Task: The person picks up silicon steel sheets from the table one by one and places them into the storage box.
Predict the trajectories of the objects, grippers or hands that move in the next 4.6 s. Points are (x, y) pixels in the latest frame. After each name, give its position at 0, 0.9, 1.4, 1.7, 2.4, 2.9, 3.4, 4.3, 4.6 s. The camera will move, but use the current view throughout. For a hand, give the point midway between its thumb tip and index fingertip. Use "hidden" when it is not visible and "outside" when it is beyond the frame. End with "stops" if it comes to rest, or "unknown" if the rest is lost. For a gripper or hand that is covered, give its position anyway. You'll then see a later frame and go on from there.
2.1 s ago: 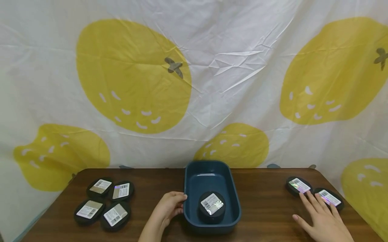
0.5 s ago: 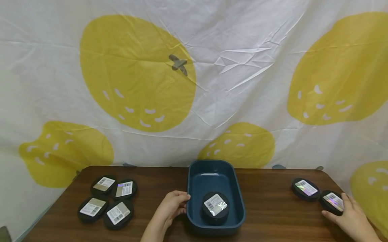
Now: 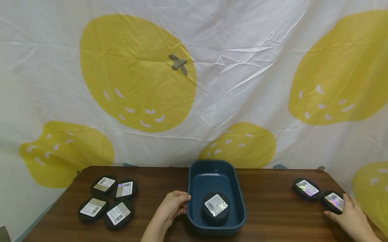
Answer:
black round disc with barcode label: (335, 202) (335, 202) (337, 202) (338, 203) (342, 203) (341, 203) (339, 201) (306, 191) (297, 190)
right hand: (323, 197) (325, 197) (324, 196) (326, 198) (331, 199) (329, 199) (328, 196) (297, 186) (288, 185)

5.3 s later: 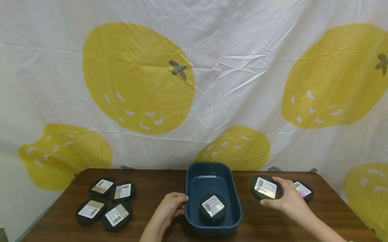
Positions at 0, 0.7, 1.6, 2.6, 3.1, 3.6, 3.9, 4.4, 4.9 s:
black round disc with barcode label: (266, 188) (247, 191) (226, 195) (213, 201) stops
right hand: (259, 184) (241, 186) (221, 190) (210, 197) (209, 198) (210, 198) (210, 198) (210, 198) (209, 195)

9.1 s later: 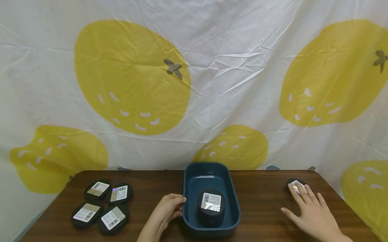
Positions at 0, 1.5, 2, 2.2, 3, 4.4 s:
right hand: (275, 190) (290, 183) (288, 182) (288, 182) (290, 181) (286, 182)

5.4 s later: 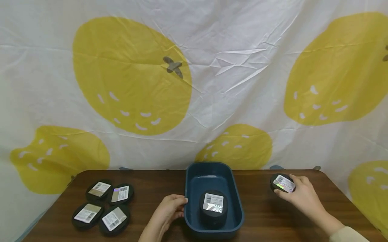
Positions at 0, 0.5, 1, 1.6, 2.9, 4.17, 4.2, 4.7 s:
black round disc with barcode label: (284, 184) (265, 184) (238, 188) (218, 195) (214, 198) stops
right hand: (273, 178) (255, 177) (229, 181) (211, 188) (208, 192) (226, 180) (226, 181) (231, 193)

